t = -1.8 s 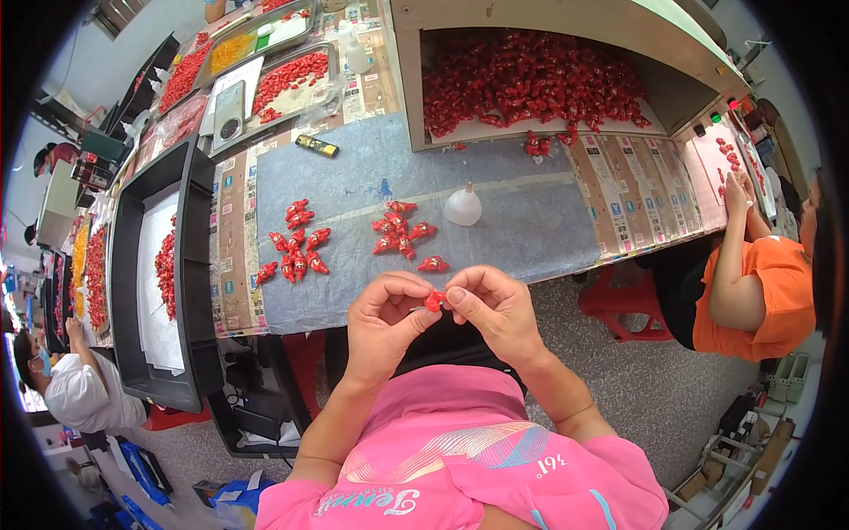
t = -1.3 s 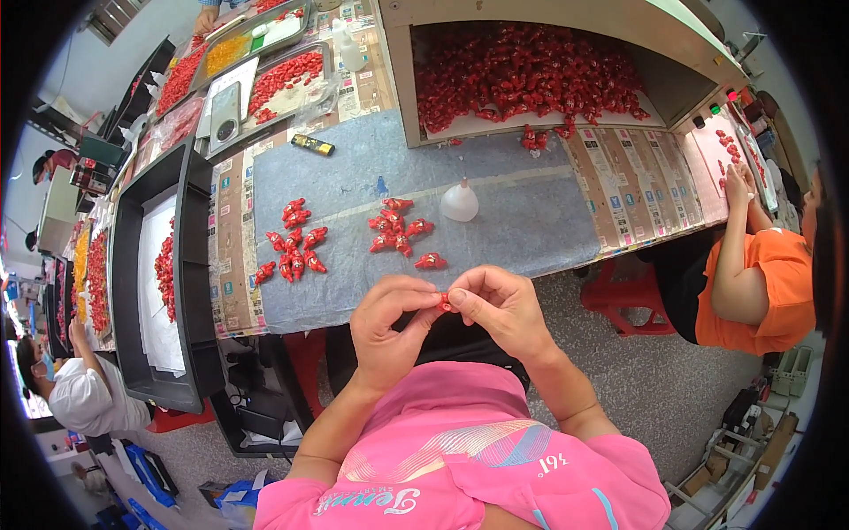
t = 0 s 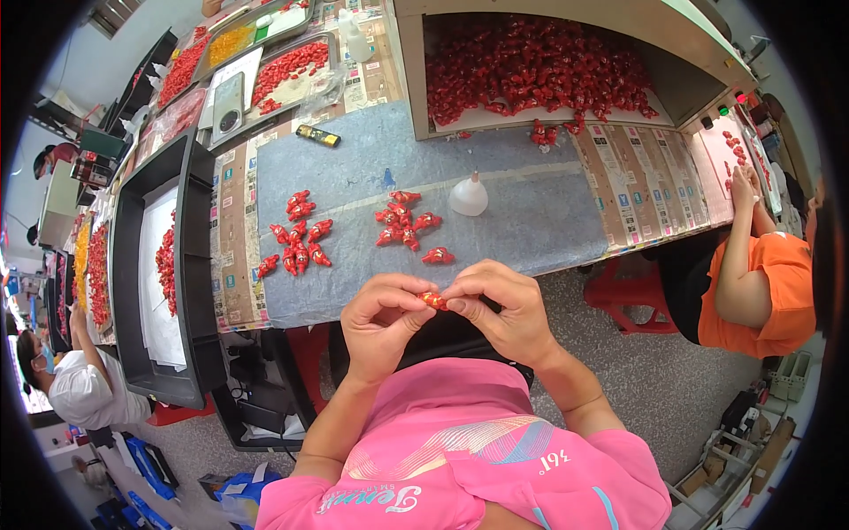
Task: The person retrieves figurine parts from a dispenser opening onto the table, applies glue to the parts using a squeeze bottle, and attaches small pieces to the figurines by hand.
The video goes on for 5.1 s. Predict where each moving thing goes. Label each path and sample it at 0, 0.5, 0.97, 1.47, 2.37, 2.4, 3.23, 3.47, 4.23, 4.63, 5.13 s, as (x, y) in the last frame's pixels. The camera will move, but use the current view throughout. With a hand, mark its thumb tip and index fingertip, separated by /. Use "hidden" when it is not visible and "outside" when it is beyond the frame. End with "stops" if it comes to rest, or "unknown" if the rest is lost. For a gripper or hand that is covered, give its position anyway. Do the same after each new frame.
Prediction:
white glue squeeze bottle: (468, 196) (468, 196) (468, 196) (469, 200) (504, 274) (504, 274) (503, 276) (506, 279) (505, 286) stops
red figurine: (435, 301) (432, 293) (336, 230) (330, 224) stops
red figurine: (439, 256) (439, 256) (439, 256) (450, 259) (425, 267) stops
left hand: (432, 313)/(422, 307) (428, 305)/(418, 299) (337, 240)/(331, 234) (441, 266)/(444, 251) (421, 275)/(426, 255) (422, 275)/(426, 255) (422, 278)/(427, 258) stops
right hand: (451, 304)/(450, 293) (450, 291)/(447, 282) (499, 232)/(501, 209) (465, 218)/(476, 180) (482, 295)/(506, 258) stops

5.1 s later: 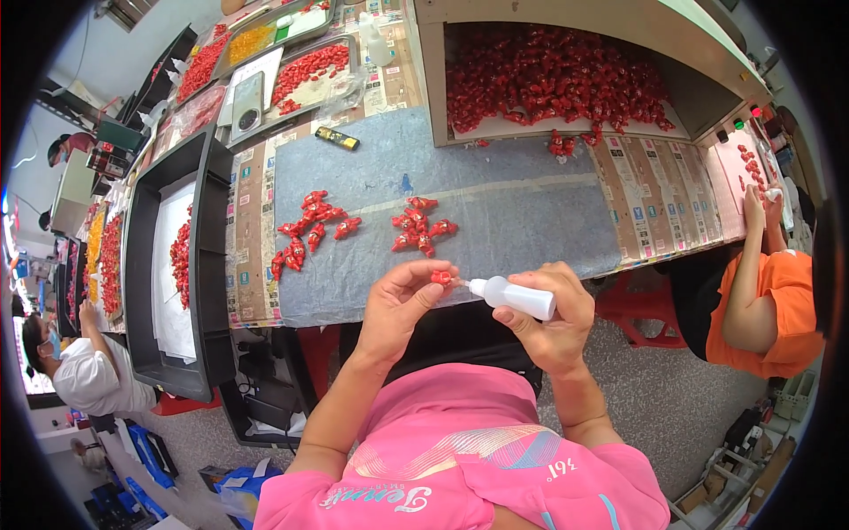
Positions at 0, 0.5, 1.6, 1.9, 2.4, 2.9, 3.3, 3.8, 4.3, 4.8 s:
white glue squeeze bottle: (515, 297) (520, 293) (480, 214) stops
red figurine: (443, 278) (443, 275) (412, 293) (415, 293) (419, 292) (439, 303) (443, 304) (457, 305) (457, 310) (447, 312)
small red figurine piece: hidden hidden hidden hidden (525, 222) (455, 298) (458, 301) hidden hidden hidden
left hand: (441, 286)/(445, 265) (439, 283)/(445, 264) (411, 303)/(413, 279) unknown
right hand: (491, 315)/(516, 281) (498, 309)/(523, 277) (483, 121)/(479, 106) (478, 107)/(479, 100) (525, 222)/(524, 213) (466, 310)/(463, 290) (466, 311)/(470, 294) (473, 311)/(478, 301) (474, 316)/(477, 307) (465, 316)/(463, 300)

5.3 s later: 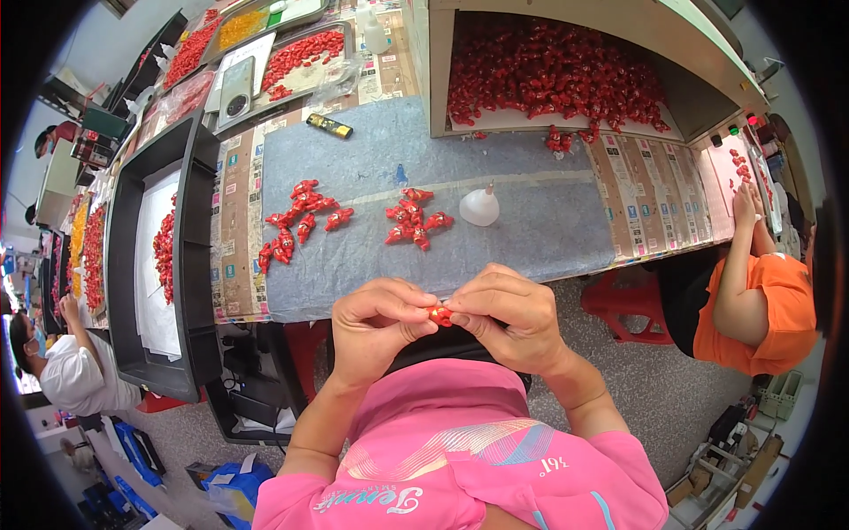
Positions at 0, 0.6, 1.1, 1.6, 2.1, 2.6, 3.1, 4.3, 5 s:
white glue squeeze bottle: (479, 205) (479, 205) (479, 205) (479, 205) (479, 205) (491, 224) (508, 263) (488, 276) (491, 285)
red figurine: (439, 314) (413, 305) (405, 296) (322, 248) (307, 239) stops
red figurine: (399, 233) (399, 233) (399, 233) (399, 233) (397, 240) (395, 247) (408, 264) (413, 264) (415, 267)
left hand: (433, 330)/(421, 319) (411, 319)/(399, 299) (404, 311)/(395, 294) (332, 253)/(323, 246) (431, 265)/(422, 235) (398, 258)/(397, 235) (406, 273)/(411, 251) (412, 276)/(412, 254) (415, 279)/(414, 256)
right hand: (452, 319)/(456, 307) (435, 313)/(431, 293) (425, 304)/(421, 287) (522, 263)/(518, 255) (513, 253)/(536, 203) (489, 241)/(498, 211) (495, 291)/(517, 251) (474, 300)/(496, 262) (474, 311)/(497, 271)

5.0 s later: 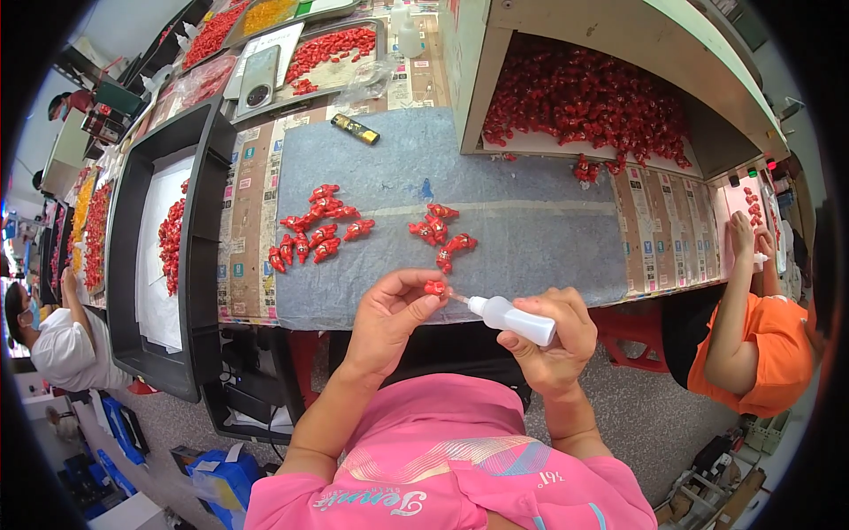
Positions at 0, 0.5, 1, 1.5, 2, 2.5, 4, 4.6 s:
white glue squeeze bottle: (515, 319) (513, 320) (514, 313) (524, 237) (509, 228) stops
red figurine: (435, 288) (436, 288) (437, 287) (423, 290) (415, 292) (414, 296) (474, 316) (477, 325)
left hand: (434, 299)/(434, 275) (435, 298)/(437, 277) (435, 297)/(438, 274) (421, 301)/(423, 277) (412, 304)/(413, 279) (411, 305)/(412, 281) (471, 327)/(466, 311) (469, 330)/(461, 329)
right hand: (493, 341)/(520, 303) (492, 337)/(518, 305) (494, 330)/(520, 298) (515, 249)/(530, 223) (536, 169)/(530, 151) (520, 138)/(519, 131) (484, 325)/(495, 315) (485, 334)/(490, 330)

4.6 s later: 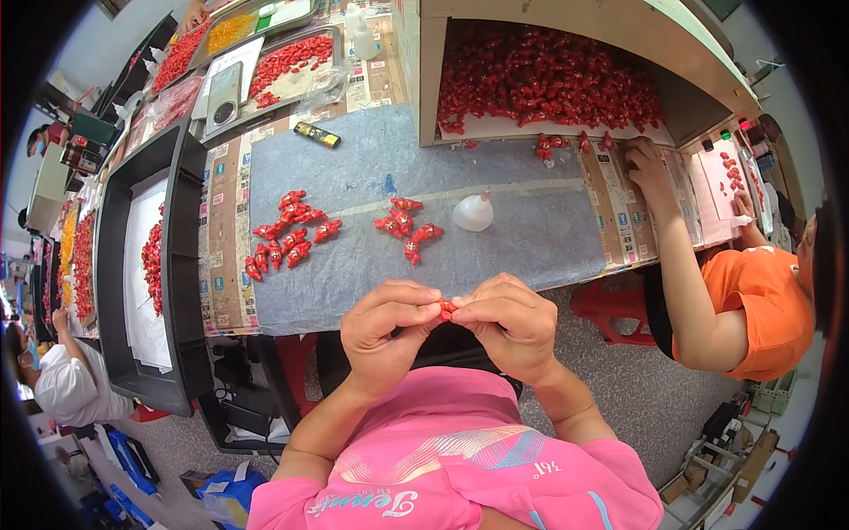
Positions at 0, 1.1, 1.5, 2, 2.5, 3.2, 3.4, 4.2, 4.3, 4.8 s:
white glue squeeze bottle: (472, 212) (472, 212) (472, 212) (472, 212) (472, 212) (491, 227) (496, 260) (496, 297) stops
red figurine: (447, 310) (430, 311) (422, 304) (318, 248) stops
red figurine: (386, 224) (386, 224) (386, 224) (386, 224) (386, 224) (388, 261) (401, 277) stops
left hand: (443, 318)/(433, 316) (421, 321)/(413, 313) (409, 316)/(400, 305) (312, 260)/(308, 254) (369, 267)/(371, 250) (400, 270)/(396, 248) (408, 288)/(401, 257) (411, 294)/(403, 267) stops
right hand: (458, 319)/(462, 314) (446, 315)/(451, 302) (449, 306)/(452, 290) (518, 152)/(514, 137) (502, 115)/(495, 98) (477, 246)/(489, 204) (480, 284)/(487, 239) (472, 324)/(494, 278) stops

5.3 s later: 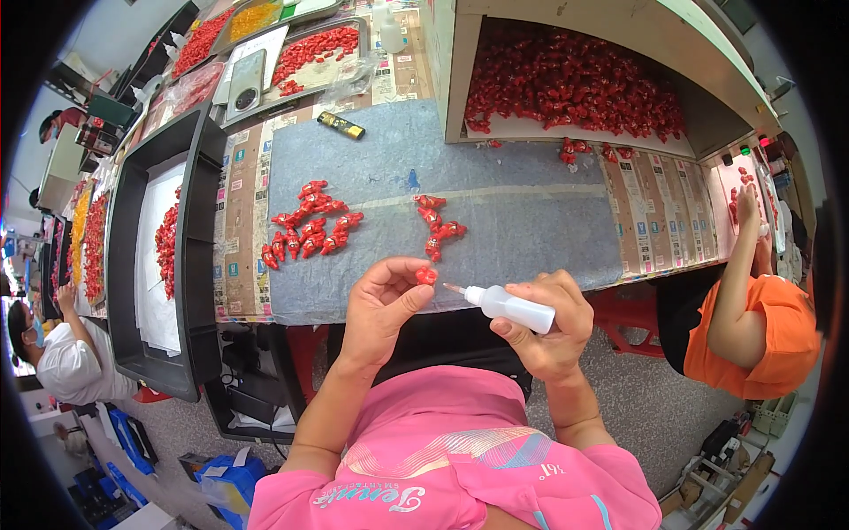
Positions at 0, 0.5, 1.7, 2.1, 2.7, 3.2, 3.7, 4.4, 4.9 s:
white glue squeeze bottle: (513, 307) (510, 307) (486, 217) stops
red figurine: (426, 276) (428, 275) (404, 277) (404, 281) (404, 287) (436, 291) (445, 298) (465, 303) (473, 308)
small red figurine piece: hidden hidden hidden hidden (532, 141) (462, 297) (461, 297) hidden hidden
left hand: (428, 291)/(422, 264) (428, 290)/(424, 263) (401, 291)/(404, 265) unknown
right hand: (489, 324)/(511, 290) (485, 325)/(507, 289) (494, 242)/(501, 209) (492, 110)/(484, 93) (536, 148)/(537, 136) (471, 307)/(465, 294) (469, 300)/(472, 294) (476, 302)/(481, 300) (485, 308)/(485, 307)

